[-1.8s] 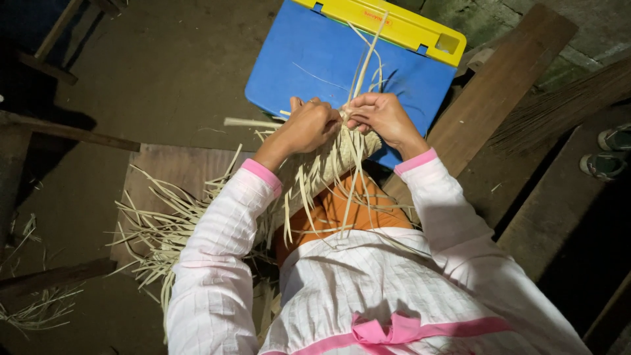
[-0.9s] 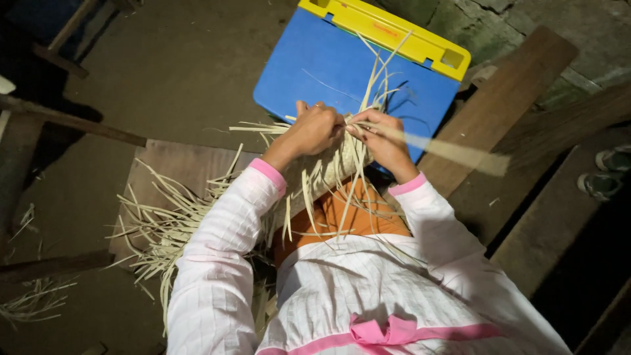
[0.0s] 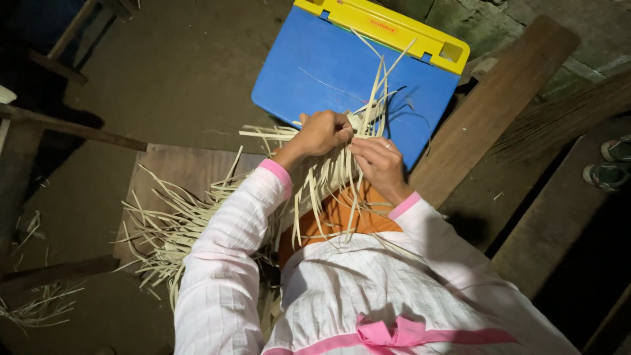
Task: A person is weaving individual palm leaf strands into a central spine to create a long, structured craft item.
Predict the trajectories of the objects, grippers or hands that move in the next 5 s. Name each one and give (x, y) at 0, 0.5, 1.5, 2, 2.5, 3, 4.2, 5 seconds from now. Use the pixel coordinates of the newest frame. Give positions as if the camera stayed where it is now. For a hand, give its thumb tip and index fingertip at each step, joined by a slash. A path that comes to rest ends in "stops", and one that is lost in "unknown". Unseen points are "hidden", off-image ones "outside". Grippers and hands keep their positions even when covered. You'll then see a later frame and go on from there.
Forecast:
right hand: (354, 147)/(349, 148) (357, 150)/(356, 149) (371, 132)/(367, 128) (360, 136)/(369, 136) (358, 152)/(367, 159) (363, 155)/(363, 165) (364, 131)/(368, 131) (378, 132)/(376, 128)

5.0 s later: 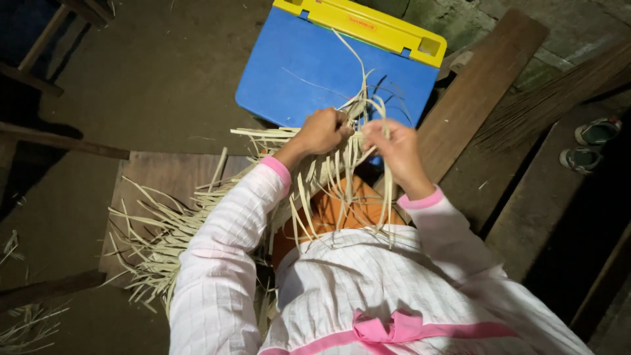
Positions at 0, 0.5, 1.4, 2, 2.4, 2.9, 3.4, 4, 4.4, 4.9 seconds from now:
left hand: (349, 133)/(342, 140) (351, 135)/(343, 141) (349, 135)/(340, 141) (353, 134)/(347, 141) (354, 141)/(355, 142) (357, 141)/(356, 143) (352, 141)/(344, 139) (350, 137)/(355, 140) (352, 139)/(355, 138) (358, 135)/(356, 132)
right hand: (365, 131)/(364, 127) (356, 147)/(355, 148) (358, 127)/(361, 130) (362, 134)/(366, 127) (362, 143)/(360, 148) (361, 151)/(362, 153) (375, 135)/(376, 136) (357, 151)/(365, 161) (361, 149)/(364, 147) (357, 142)/(359, 138)

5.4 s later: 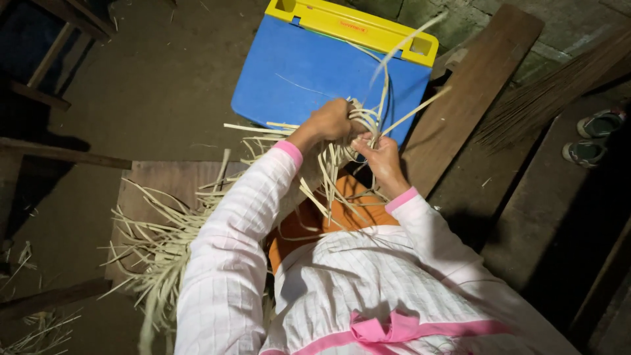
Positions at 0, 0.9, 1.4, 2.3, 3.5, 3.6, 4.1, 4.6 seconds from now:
woven palm leaf braid: (305, 179) (303, 177) (302, 179) (270, 190) (294, 181) stops
left hand: (362, 130)/(358, 127) (375, 119)/(375, 115) (393, 91)/(388, 89) (304, 265)/(313, 247) (369, 116)/(367, 118) (373, 116)/(369, 118) (386, 116)/(372, 119) (389, 119)/(376, 121)
right hand: (353, 142)/(358, 137) (405, 154)/(456, 134) (356, 142)/(360, 142) (362, 145)/(363, 137) (359, 145)/(360, 142) stops

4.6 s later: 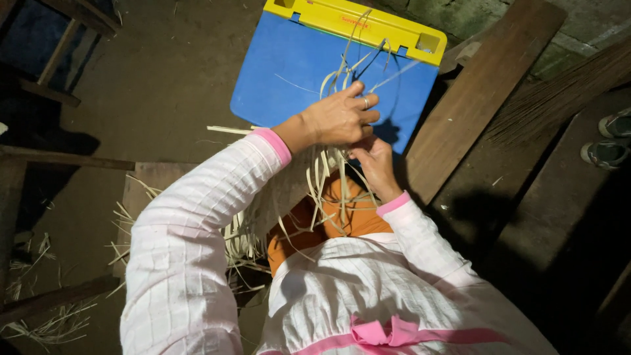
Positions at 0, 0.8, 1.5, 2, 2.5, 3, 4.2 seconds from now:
left hand: (375, 125)/(361, 128) (366, 131)/(349, 136) (366, 123)/(358, 122) (365, 121)/(361, 121) (367, 133)/(352, 134) (351, 133)/(334, 143) (342, 133)/(328, 127)
right hand: (348, 146)/(349, 145) (354, 142)/(354, 133) (355, 139)/(355, 134) (362, 139)/(358, 135) (359, 135)/(355, 136) (357, 139)/(353, 136) (358, 136)/(357, 132)

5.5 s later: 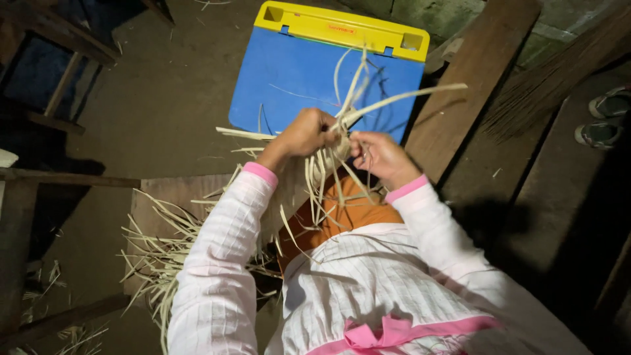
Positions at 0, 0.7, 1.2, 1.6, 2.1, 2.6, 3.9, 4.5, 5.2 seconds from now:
woven palm leaf braid: (288, 187) (288, 189) (282, 191) (283, 191) (284, 192) (283, 193) (286, 196) (286, 200) (284, 203)
left hand: (334, 140)/(334, 141) (334, 139)/(330, 140) (309, 133)/(310, 132) (315, 133)/(315, 132) (311, 131)/(317, 131) (306, 133)/(314, 133) (321, 140)/(317, 141) (321, 136)/(317, 141) (326, 142)/(326, 147)
right hand: (355, 133)/(349, 137) (342, 129)/(343, 121) (342, 132)/(345, 128) (340, 131)/(343, 128) (332, 126)/(330, 123) (320, 124)/(323, 120) (331, 159)/(322, 159) (338, 154)/(331, 149) (337, 145)/(333, 148)

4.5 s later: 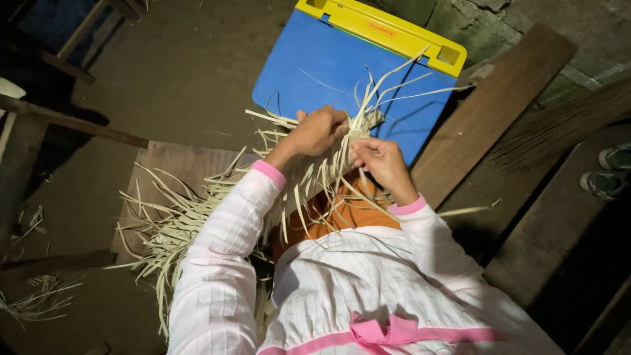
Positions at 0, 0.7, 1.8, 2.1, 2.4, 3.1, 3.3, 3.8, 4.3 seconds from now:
left hand: (347, 129)/(340, 133) (350, 136)/(348, 141) (346, 129)/(344, 134) (344, 130)/(342, 137) (347, 129)/(344, 138) (350, 131)/(347, 139) (349, 133)/(346, 140) stops
right hand: (358, 150)/(352, 144) (359, 142)/(354, 144) (360, 125)/(360, 128) (355, 123)/(356, 117) (351, 148)/(352, 143) (358, 156)/(353, 154) (358, 157)/(356, 153) (355, 167)/(350, 160) (350, 157)/(352, 154)

